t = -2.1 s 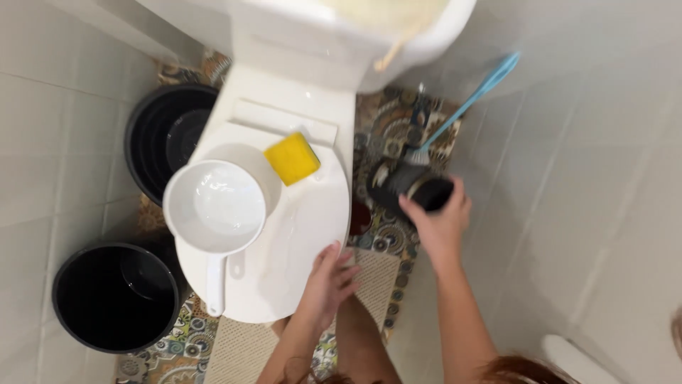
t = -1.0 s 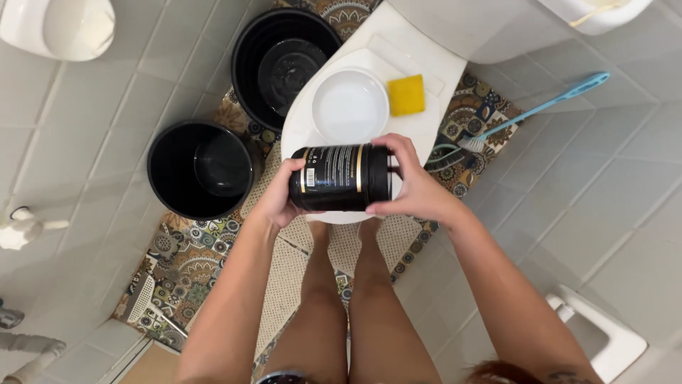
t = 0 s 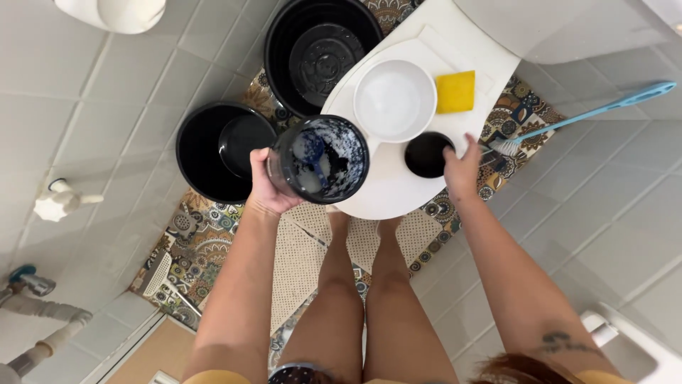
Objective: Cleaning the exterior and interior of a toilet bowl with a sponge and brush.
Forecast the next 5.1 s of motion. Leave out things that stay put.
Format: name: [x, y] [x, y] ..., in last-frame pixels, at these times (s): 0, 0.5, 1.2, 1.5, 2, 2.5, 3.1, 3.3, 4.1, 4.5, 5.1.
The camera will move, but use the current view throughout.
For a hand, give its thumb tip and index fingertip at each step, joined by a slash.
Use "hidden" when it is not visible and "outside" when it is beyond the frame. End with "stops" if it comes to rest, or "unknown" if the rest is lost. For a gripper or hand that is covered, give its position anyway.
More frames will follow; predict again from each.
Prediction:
black plastic jar with gold-striped label: [315, 160] [343, 175] [338, 182] [336, 187] [324, 158] [310, 156] [337, 160] [342, 163] [354, 194] [363, 176] [394, 180]
round black jar lid: [428, 155] [425, 154] [425, 154] [425, 154] [425, 154] [425, 154] [425, 154] [425, 154] [425, 154] [498, 137] [527, 187]
small blue scoop: [312, 153] hidden hidden hidden [377, 131] [404, 94] [360, 163] [365, 164] hidden hidden hidden
left hand: [263, 149]/[310, 148] [296, 152]/[330, 131] [297, 156]/[328, 146] [298, 159]/[324, 157] [276, 149]/[309, 154] [262, 153]/[297, 156] [291, 146]/[325, 151] [295, 147]/[329, 153] [307, 177]/[336, 185] [314, 165]/[345, 169] [352, 149]/[377, 161]
right hand: [449, 149]/[467, 135] [369, 154]/[365, 144] [354, 195]/[352, 187] [348, 210]/[344, 206] [405, 140]/[394, 142] [419, 115]/[420, 103] [375, 174]/[372, 169] [383, 173]/[381, 167] [437, 174]/[449, 184] [473, 155]/[480, 170] [424, 224]/[456, 175]

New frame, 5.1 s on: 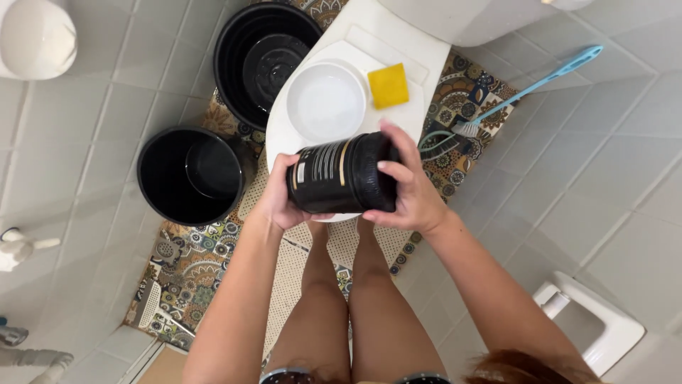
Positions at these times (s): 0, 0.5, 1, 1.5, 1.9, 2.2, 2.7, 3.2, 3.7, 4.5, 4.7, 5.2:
black plastic jar with gold-striped label: [334, 177] [353, 176] [370, 174] [361, 160] [384, 172] [390, 170] [445, 187] [465, 142] hidden hidden hidden hidden
round black jar lid: [382, 173] [437, 167] [477, 169] [429, 155] [475, 168] [489, 166] [602, 188] [545, 115] hidden hidden hidden hidden
yellow and green sponge: [388, 86] [388, 86] [388, 86] [388, 86] [388, 86] [388, 86] [388, 86] [388, 86] [388, 86] [376, 49] [315, 86] [317, 104]
white plastic water dipper: [326, 102] [326, 102] [326, 102] [326, 102] [326, 102] [326, 102] [326, 102] [326, 102] [326, 102] [316, 84] [306, 91] [313, 96]
left hand: [291, 152]/[325, 159] [309, 155]/[336, 169] [321, 142]/[347, 169] [330, 147]/[327, 122] [345, 149]/[346, 126] [357, 150]/[357, 136] [418, 164]/[411, 148] [417, 156]/[405, 153] [422, 146]/[422, 132] [322, 130]/[318, 140] [320, 131]/[315, 142] [321, 134]/[311, 146]
right hand: [364, 217]/[380, 163] [397, 210]/[399, 147] [430, 228]/[436, 173] [442, 144]/[424, 145] [444, 150]/[418, 161] [448, 186]/[445, 139] [490, 222]/[505, 153] [462, 159]/[497, 131] [417, 140]/[419, 124] [378, 66]/[382, 59] [336, 95]/[335, 86] [323, 115]/[316, 94]

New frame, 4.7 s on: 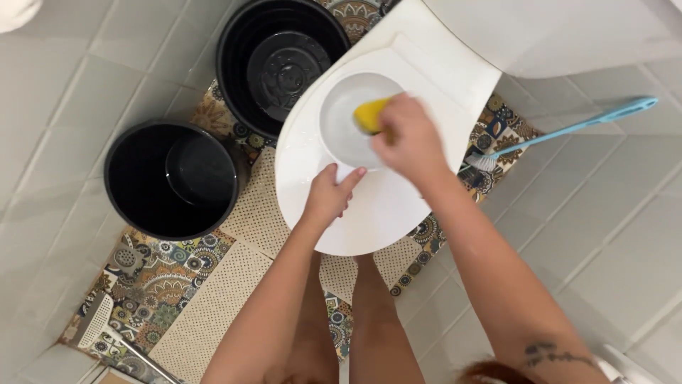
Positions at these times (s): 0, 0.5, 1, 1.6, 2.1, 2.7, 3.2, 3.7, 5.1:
yellow and green sponge: [372, 116] [361, 132] [453, 118] [343, 57] [348, 42] [387, 20] [409, 35] [442, 48] [448, 76]
white plastic water dipper: [359, 121] [366, 127] [371, 163] [370, 151] stops
left hand: [364, 169]/[351, 179] [362, 172]/[342, 181] [355, 202]/[333, 201] [313, 131]/[322, 75] [323, 111]/[342, 71] [321, 145]/[363, 73] [320, 119]/[368, 74] [322, 116]/[372, 71] [327, 144]/[371, 76]
right hand: [390, 130]/[393, 119] [360, 146]/[354, 120] [450, 110]/[458, 108] [355, 71]/[339, 46] [353, 53]/[349, 28] [395, 22]/[392, 18] [432, 47]/[438, 38] [438, 44]/[442, 28] [465, 43]/[463, 42]

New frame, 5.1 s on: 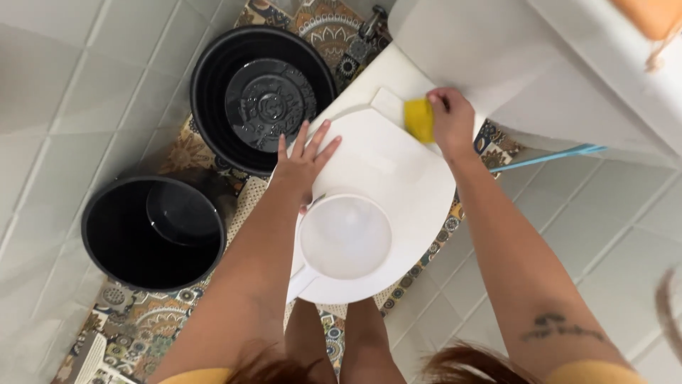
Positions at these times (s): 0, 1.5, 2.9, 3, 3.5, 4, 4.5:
yellow and green sponge: [420, 119] [399, 199] [368, 69] [383, 63] [420, 85] [474, 127] [458, 134]
left hand: [300, 210]/[339, 137] [295, 197]/[337, 138] [301, 211]/[341, 141] [300, 211]/[341, 141] [296, 212]/[336, 140] [296, 212]/[338, 140] [305, 209]/[331, 146]
right hand: [432, 97]/[430, 95] [400, 218]/[399, 191] [382, 76]/[365, 65] [400, 86]/[388, 71] [423, 117]/[407, 94] [467, 138]/[473, 127] [458, 158]/[451, 141]

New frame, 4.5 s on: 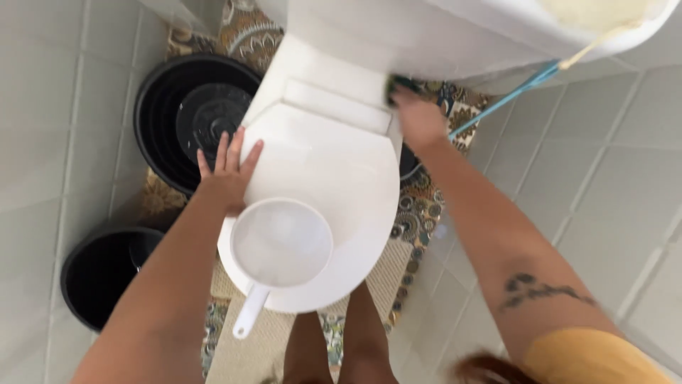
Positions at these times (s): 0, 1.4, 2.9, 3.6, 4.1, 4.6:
yellow and green sponge: [401, 89] [265, 82] [392, 106] [403, 131] [377, 269] [363, 280]
left hand: [256, 214]/[261, 143] [243, 213]/[268, 133] [237, 218]/[265, 138] [246, 190]/[275, 145] [201, 254]/[178, 238] [238, 263]/[245, 252]
right hand: [409, 114]/[397, 99] [278, 92]/[269, 87] [394, 120]/[389, 100] [401, 135]/[404, 127] [383, 256]/[382, 248] [369, 271]/[367, 261]

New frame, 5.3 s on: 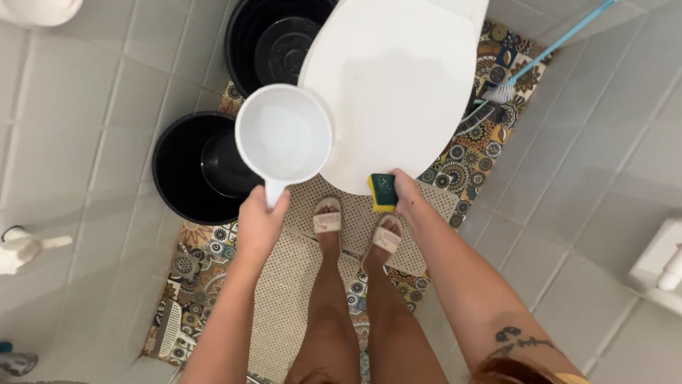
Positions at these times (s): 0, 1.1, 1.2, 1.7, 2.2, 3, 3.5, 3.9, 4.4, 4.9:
yellow and green sponge: [383, 192] [399, 29] [358, 18] outside outside [416, 0] [465, 30] [443, 61] [415, 173] [406, 166]
white plastic water dipper: [283, 133] [253, 125] [249, 112] [228, 82] [221, 87] [196, 96] [244, 98] [277, 94] [306, 90] [278, 99]
left hand: [288, 191]/[276, 202] [274, 188]/[271, 197] [274, 175]/[271, 184] [256, 150]/[253, 163] [246, 152]/[242, 165] [231, 161]/[229, 173] [264, 165]/[256, 174] [290, 164]/[283, 174] [320, 161]/[316, 169] [302, 170]/[301, 181]
right hand: [390, 171]/[381, 177] [389, 24]/[399, 1] [334, 39]/[343, 5] outside outside outside [427, 50]/[432, 37] [419, 80]/[427, 54] [423, 145]/[422, 148] [407, 148]/[402, 145]

